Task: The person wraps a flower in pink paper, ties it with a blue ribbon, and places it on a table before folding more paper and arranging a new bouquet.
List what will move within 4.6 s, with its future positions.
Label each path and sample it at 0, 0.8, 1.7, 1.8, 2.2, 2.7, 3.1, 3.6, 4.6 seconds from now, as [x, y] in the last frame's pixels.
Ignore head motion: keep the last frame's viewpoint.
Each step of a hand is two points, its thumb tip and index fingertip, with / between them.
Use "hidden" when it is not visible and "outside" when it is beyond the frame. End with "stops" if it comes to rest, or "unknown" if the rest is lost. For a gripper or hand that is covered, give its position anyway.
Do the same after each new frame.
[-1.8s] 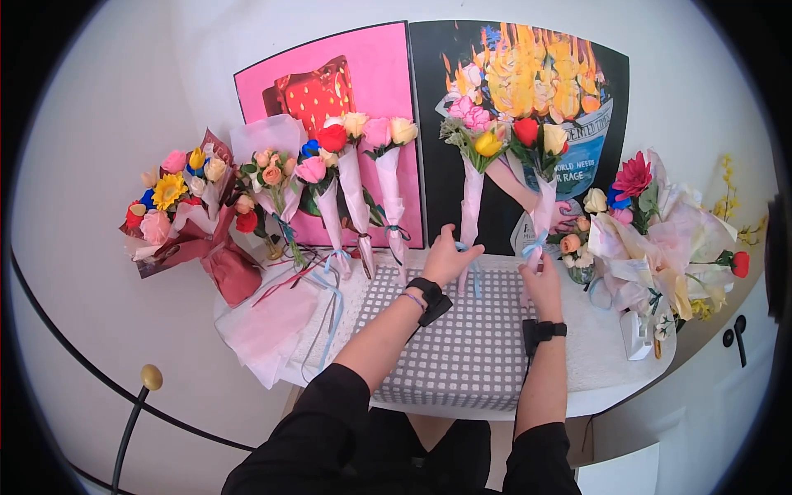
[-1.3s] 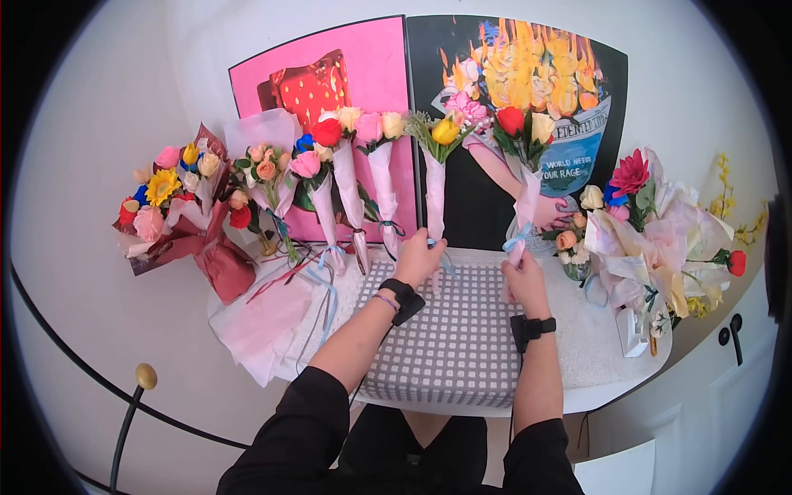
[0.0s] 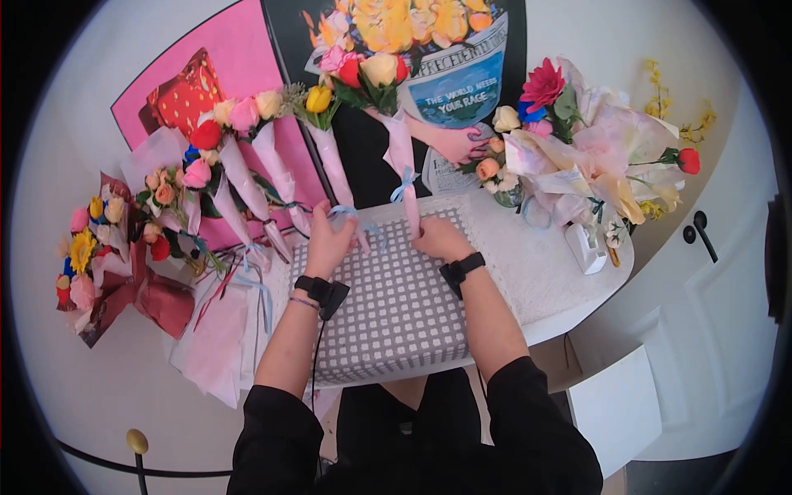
pink-wrapped yellow tulip bouquet: [328, 148] [331, 164] stops
pink wrapping paper: [217, 346] [217, 346] [193, 344] [202, 350] [348, 325] [370, 314] [371, 309] [369, 315] [362, 320]
left hand: [352, 218]/[330, 204] [339, 256]/[335, 252] [216, 346]/[212, 339] [222, 362]/[218, 355] [355, 385]/[361, 369] [371, 374]/[369, 358] [354, 358]/[353, 353] [310, 348]/[308, 346] [305, 350]/[301, 348]
right hand: [415, 241]/[421, 237] [406, 247]/[409, 236] [424, 306]/[427, 305] [403, 343]/[402, 340] [383, 349]/[386, 330] [413, 344]/[431, 310] [418, 342]/[414, 320] [421, 340]/[411, 332] [412, 338]/[412, 346]

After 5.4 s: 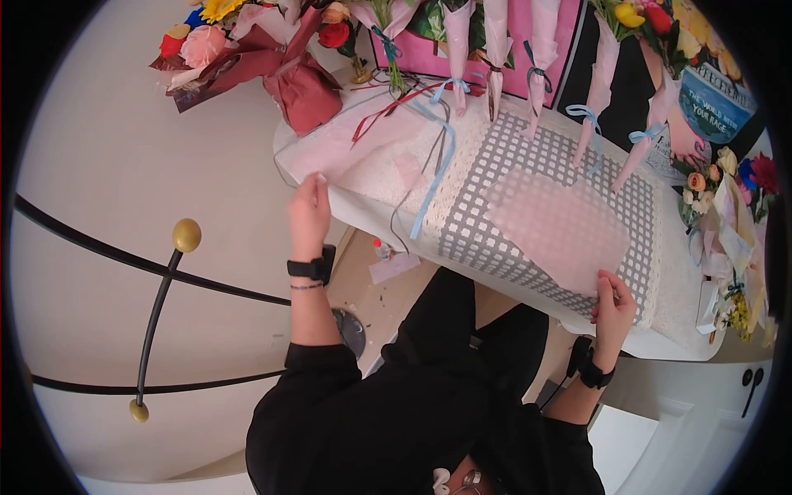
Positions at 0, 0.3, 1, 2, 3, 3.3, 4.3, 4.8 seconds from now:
pink wrapping paper: [559, 229] [559, 228] [599, 234] [585, 245] [589, 248] [590, 250] [594, 254] [607, 266]
pale pink wrapping paper: [340, 146] [354, 133] [524, 211] [529, 207] [532, 212] [532, 212] [544, 205] [546, 212]
left hand: [322, 184]/[320, 176] [334, 167]/[330, 163] [583, 271]/[598, 247] [529, 283]/[552, 267] [528, 281]/[554, 273] [438, 204]/[451, 179] [330, 208]/[326, 175] [538, 273]/[543, 267]
right hand: [605, 278]/[601, 274] [601, 281]/[599, 275] [595, 282]/[587, 278] [592, 290]/[584, 279] [571, 299]/[577, 274] [571, 296]/[573, 278] [562, 290]/[563, 269] [566, 299]/[569, 285]

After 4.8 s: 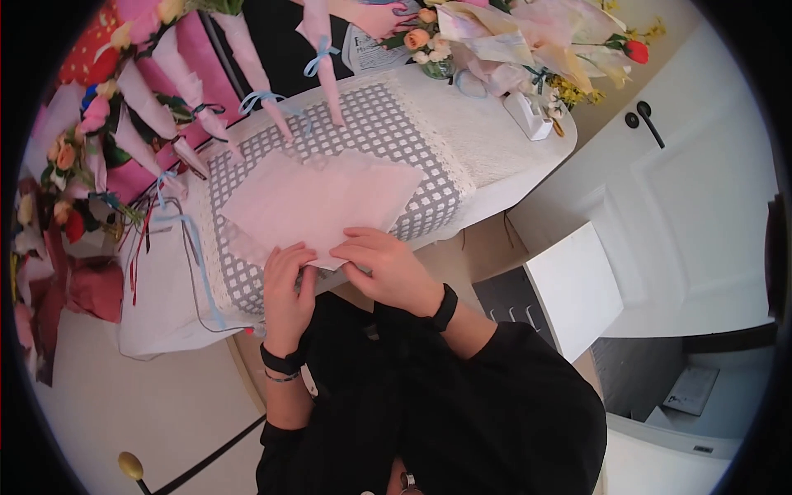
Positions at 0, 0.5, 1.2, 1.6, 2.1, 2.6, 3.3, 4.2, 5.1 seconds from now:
pink wrapping paper: [361, 198] [351, 194] [332, 196] [336, 194] [338, 190] [330, 190] [331, 192] [270, 254] [222, 299]
pale pink wrapping paper: [287, 208] [285, 204] [264, 208] [265, 207] [268, 206] [262, 206] [262, 205] [254, 234] [364, 242]
left hand: [312, 266]/[310, 258] [298, 268]/[299, 257] [303, 266]/[291, 245] [297, 248]/[288, 232] [311, 273]/[310, 251] [311, 267]/[309, 246] [302, 271]/[296, 247] [228, 311]/[226, 305] [157, 336]/[154, 329]
right hand: [350, 262]/[339, 250] [346, 261]/[342, 255] [324, 246]/[331, 243] [331, 252]/[338, 248] [332, 244]/[335, 241] [328, 250]/[326, 239] [353, 240]/[333, 233] [315, 245]/[300, 204] [402, 197]/[391, 180]

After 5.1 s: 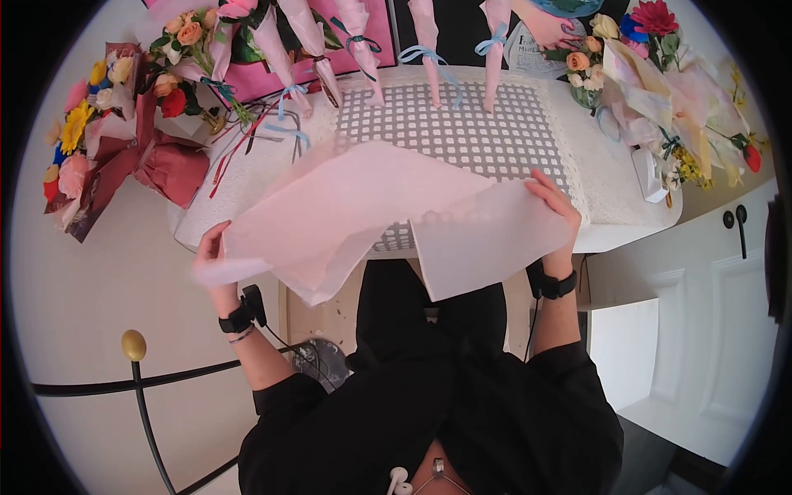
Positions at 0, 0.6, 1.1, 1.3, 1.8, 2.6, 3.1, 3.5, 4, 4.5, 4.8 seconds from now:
pink wrapping paper: [316, 225] [339, 219] [316, 208] [316, 208] [316, 208] [321, 223] [343, 194] [451, 156] [532, 179] [492, 199] [398, 218]
pale pink wrapping paper: [483, 229] [479, 194] [454, 194] [457, 191] [457, 188] [459, 192] [527, 188] [557, 212] [550, 201] [503, 210] [406, 230]
left hand: [230, 235]/[229, 227] [267, 186]/[271, 184] [390, 236]/[388, 227] [398, 240]/[407, 223] [379, 248]/[385, 221] [269, 250]/[269, 249] [265, 208]/[274, 214] [349, 167]/[356, 168] [469, 164]/[460, 161] [469, 254]/[474, 252] [370, 239]/[371, 219]
right hand: [533, 203]/[530, 183] [532, 190]/[533, 167] [526, 223]/[520, 195] [532, 227]/[525, 198] [510, 127]/[502, 118] [520, 120]/[508, 124] [582, 175]/[586, 160] [568, 206]/[569, 194] [568, 233]/[560, 240] [538, 228]/[556, 241] [452, 273]/[468, 273]

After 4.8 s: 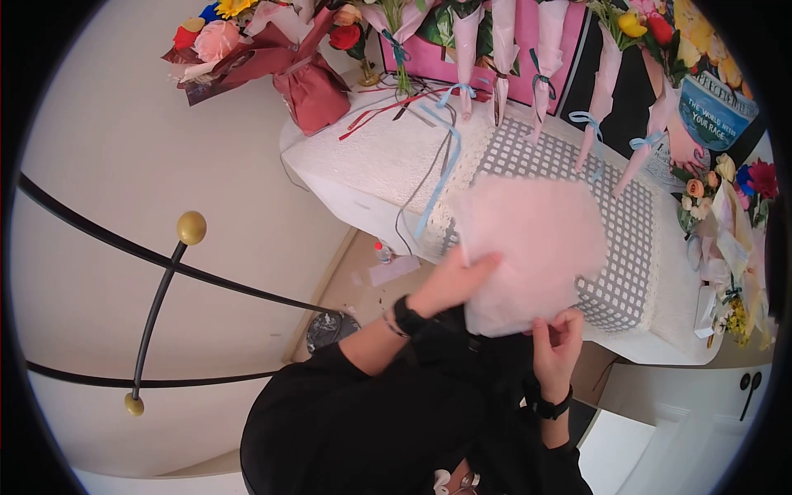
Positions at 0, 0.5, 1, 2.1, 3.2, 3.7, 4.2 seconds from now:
pink wrapping paper: [530, 251] [359, 135] [357, 146] [371, 143] stops
pale pink wrapping paper: [527, 264] [361, 143] [362, 153] [371, 147] stops
left hand: [496, 256]/[501, 240] [327, 152]/[339, 158] [331, 169]/[329, 181] [545, 222]/[541, 227] stops
right hand: [543, 318]/[555, 323] [557, 308]/[564, 296] [600, 302]/[605, 288] [627, 306]/[626, 299] [748, 325]/[752, 309] [761, 319]/[768, 305] unknown

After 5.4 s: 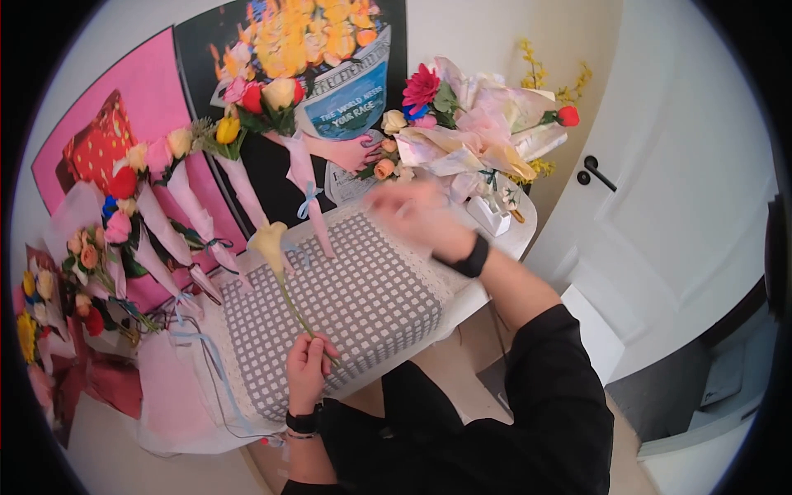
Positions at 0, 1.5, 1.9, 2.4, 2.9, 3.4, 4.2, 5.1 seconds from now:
cream calla lily: [280, 272] [285, 274] [277, 277] [273, 272] [270, 271] [264, 271] hidden [283, 310]
large magenta flower: [422, 89] [305, 230] [293, 244] [308, 240] [283, 241] [277, 242] [269, 261] [331, 296]
long-stemmed red rose: [564, 116] [564, 116] [564, 116] [564, 116] [562, 110] [540, 17] hidden [276, 286]
blue rose: [415, 111] [415, 111] [415, 111] [415, 111] [415, 111] [415, 111] [415, 111] [419, 89]
left hand: [317, 338]/[325, 340] [319, 339]/[326, 332] [329, 343]/[334, 342] [324, 341]/[327, 339] [318, 338]/[323, 336] [317, 337]/[322, 334] [317, 359]/[325, 359] [294, 375]/[295, 382]
right hand: [384, 206]/[370, 198] [318, 298]/[310, 295] [315, 305]/[309, 304] [521, 137]/[515, 129] [525, 125]/[528, 117] [530, 60]/[531, 51] [335, 296]/[329, 286] [454, 89]/[454, 87]

